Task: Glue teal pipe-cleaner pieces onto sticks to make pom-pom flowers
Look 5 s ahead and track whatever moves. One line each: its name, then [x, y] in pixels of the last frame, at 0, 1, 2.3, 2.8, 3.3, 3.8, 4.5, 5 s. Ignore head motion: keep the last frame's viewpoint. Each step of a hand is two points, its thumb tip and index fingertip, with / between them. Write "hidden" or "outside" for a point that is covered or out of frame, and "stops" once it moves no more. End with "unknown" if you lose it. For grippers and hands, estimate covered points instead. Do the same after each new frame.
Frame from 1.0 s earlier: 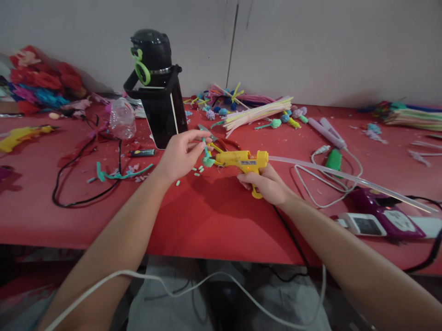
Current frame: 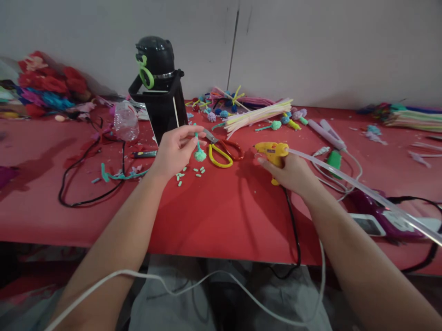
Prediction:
teal pipe-cleaner flower with stem: [200, 153] [193, 147] [210, 161] [216, 165] [216, 165] [214, 165] [213, 158] [215, 159]
small teal pipe-cleaner piece: [203, 169] [203, 169] [225, 165] [224, 157] [220, 162] [217, 163] hidden hidden
left hand: [198, 140]/[203, 132] [191, 131]/[195, 124] [212, 146]/[216, 137] [218, 153]/[219, 142] [220, 153]/[221, 142] [220, 153]/[219, 143] [216, 146]/[214, 136] [218, 148]/[217, 138]
right hand: [258, 160]/[275, 169] [203, 175]/[201, 176] [223, 165]/[230, 164] [226, 158]/[225, 158] [223, 162]/[223, 165] [220, 166]/[219, 169] [225, 163]/[222, 164] [223, 163]/[218, 165]

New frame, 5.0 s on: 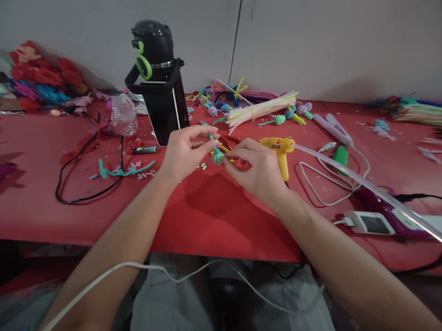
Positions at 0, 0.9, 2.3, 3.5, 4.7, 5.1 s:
yellow hot glue gun: [280, 146] [280, 146] [280, 146] [280, 146] [260, 159] [258, 160]
teal pipe-cleaner flower with stem: [217, 154] [219, 152] [222, 151] [208, 151] [211, 156] [212, 158]
left hand: [221, 143]/[219, 132] [222, 141]/[219, 134] [220, 142]/[218, 132] [209, 141]/[210, 129] [214, 146]/[216, 135] [214, 147]/[217, 136]
right hand: [225, 159]/[221, 161] [226, 152]/[227, 159] [225, 154]/[233, 155] unknown

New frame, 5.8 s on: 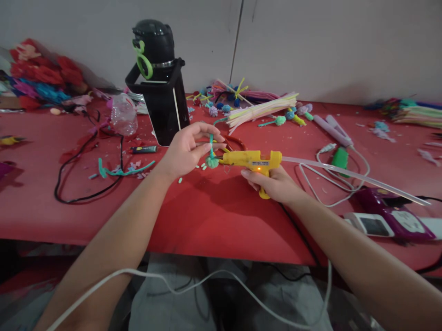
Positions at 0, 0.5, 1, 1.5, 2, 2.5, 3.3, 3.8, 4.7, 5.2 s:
yellow hot glue gun: [260, 162] [260, 161] [283, 147] [281, 151] stops
teal pipe-cleaner flower with stem: [212, 159] [210, 155] [202, 152] [196, 147] [189, 139] [187, 136] [201, 150] [203, 154] [209, 160] [213, 162]
small teal pipe-cleaner piece: hidden hidden hidden hidden hidden [189, 157] [220, 166] [223, 166] [226, 164] [223, 160]
left hand: [215, 148]/[218, 136] [211, 144]/[213, 132] [207, 136]/[204, 128] [201, 129]/[190, 119] [189, 115]/[178, 106] [183, 109]/[172, 102] [205, 129]/[196, 119] [207, 134]/[202, 124] [213, 143]/[210, 131] [219, 147]/[216, 131]
right hand: [240, 172]/[249, 181] [240, 172]/[246, 178] [266, 159]/[278, 164] [268, 184]/[279, 193] [189, 156]/[185, 155] [193, 157]/[191, 160] [221, 170]/[221, 172] [223, 173]/[223, 167] [229, 164]/[226, 166] [229, 162]/[222, 162]

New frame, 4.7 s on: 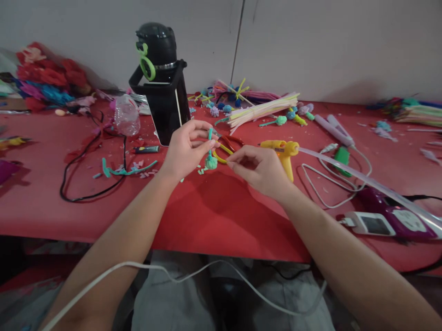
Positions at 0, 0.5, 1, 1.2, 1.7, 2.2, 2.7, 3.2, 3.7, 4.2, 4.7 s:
teal pipe-cleaner flower with stem: [211, 159] [214, 161] [215, 162] [216, 162] [215, 163] [215, 163] [215, 157] [220, 156] [222, 159] [222, 161] [210, 154]
left hand: [214, 142]/[211, 131] [221, 146]/[218, 131] [221, 147]/[218, 132] [222, 147]/[218, 132] [222, 147]/[218, 132] [222, 147]/[218, 133] [220, 140]/[211, 131] [224, 142]/[208, 137] [228, 148]/[213, 140] [227, 147]/[214, 140] [213, 137]/[205, 128]
right hand: [231, 164]/[228, 165] [230, 161]/[223, 162] [230, 163]/[226, 164] [229, 163]/[225, 166] [228, 162]/[222, 167] [229, 163]/[219, 168] [232, 157]/[223, 157] [229, 156]/[228, 157] [226, 160]/[225, 161] [228, 161]/[224, 160] [253, 175]/[259, 186]

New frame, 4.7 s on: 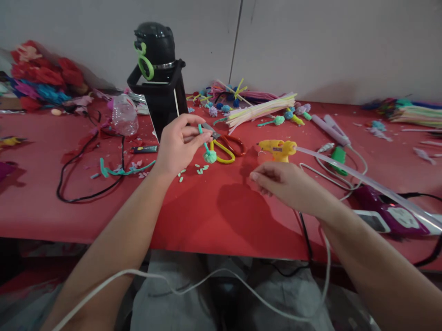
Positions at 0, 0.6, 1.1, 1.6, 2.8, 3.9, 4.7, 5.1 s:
yellow hot glue gun: [279, 150] [279, 150] [262, 145] [251, 157] [250, 156] [272, 152] stops
teal pipe-cleaner flower with stem: [209, 154] [209, 153] [208, 154] [207, 157] [208, 155] [202, 151] stops
left hand: [212, 136]/[204, 128] [209, 135]/[203, 127] [208, 137]/[205, 129] [209, 140]/[207, 130] [205, 138]/[205, 127] [198, 132]/[198, 121] [194, 130]/[192, 121] [195, 131]/[193, 122]
right hand: [253, 174]/[258, 185] [296, 171]/[294, 171] [253, 159]/[258, 165] [243, 168]/[242, 178] [243, 168]/[249, 182] [230, 178]/[228, 181] [215, 170]/[214, 172] [222, 171]/[214, 172]

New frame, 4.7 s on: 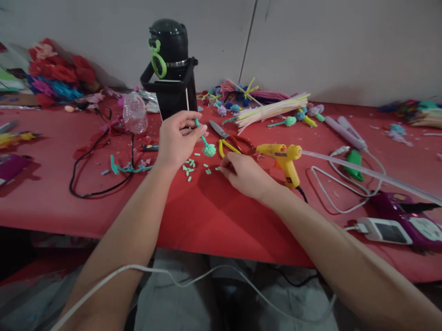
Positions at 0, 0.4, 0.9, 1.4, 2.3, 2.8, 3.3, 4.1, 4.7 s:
teal pipe-cleaner flower with stem: [208, 147] [209, 149] [212, 151] [219, 158] [222, 164] [221, 163] [218, 155] [220, 155] [219, 158]
small teal pipe-cleaner piece: [218, 168] [223, 169] [229, 161] [229, 153] [227, 159] [225, 159] hidden hidden hidden
left hand: [204, 128]/[202, 119] [205, 130]/[204, 121] [210, 133]/[209, 123] [218, 139]/[217, 130] [223, 144]/[223, 134] [222, 143]/[222, 133] [217, 135]/[217, 126] [224, 136]/[220, 130] [224, 138]/[221, 130]
right hand: [223, 170]/[222, 171] [231, 171]/[222, 172] [230, 161]/[234, 164] [231, 153]/[234, 155] [229, 157]/[229, 162] [231, 159]/[228, 164] [234, 156]/[232, 161] [231, 162]/[229, 164] [232, 165]/[229, 168]

